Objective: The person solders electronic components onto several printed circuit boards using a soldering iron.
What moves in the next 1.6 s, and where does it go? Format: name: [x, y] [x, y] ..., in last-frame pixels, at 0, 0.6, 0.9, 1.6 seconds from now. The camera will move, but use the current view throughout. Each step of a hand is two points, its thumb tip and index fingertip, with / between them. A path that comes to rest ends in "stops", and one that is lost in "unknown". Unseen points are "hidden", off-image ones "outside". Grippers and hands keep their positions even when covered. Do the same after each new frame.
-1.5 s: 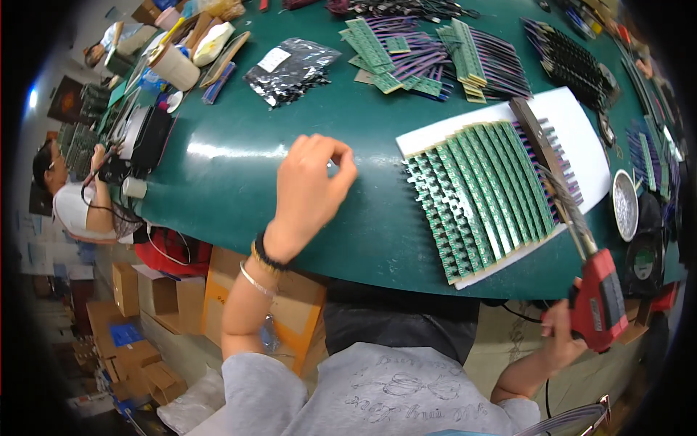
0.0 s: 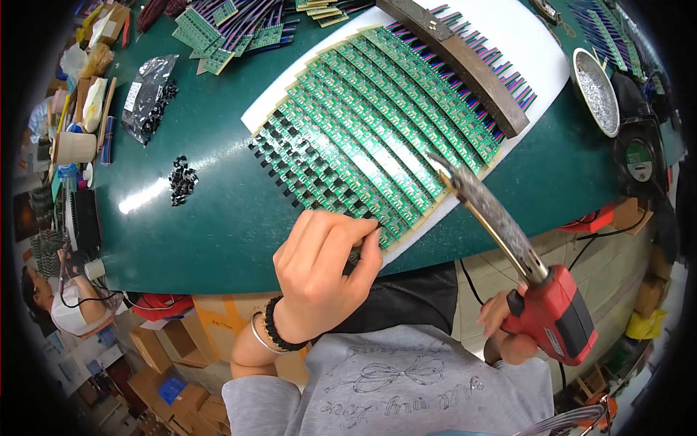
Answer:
red-handled soldering iron: [538, 281] [507, 301] [519, 311] [524, 310]
right hand: [521, 371]/[516, 280] [502, 375]/[503, 315] [497, 386]/[498, 340] [510, 375]/[507, 349]

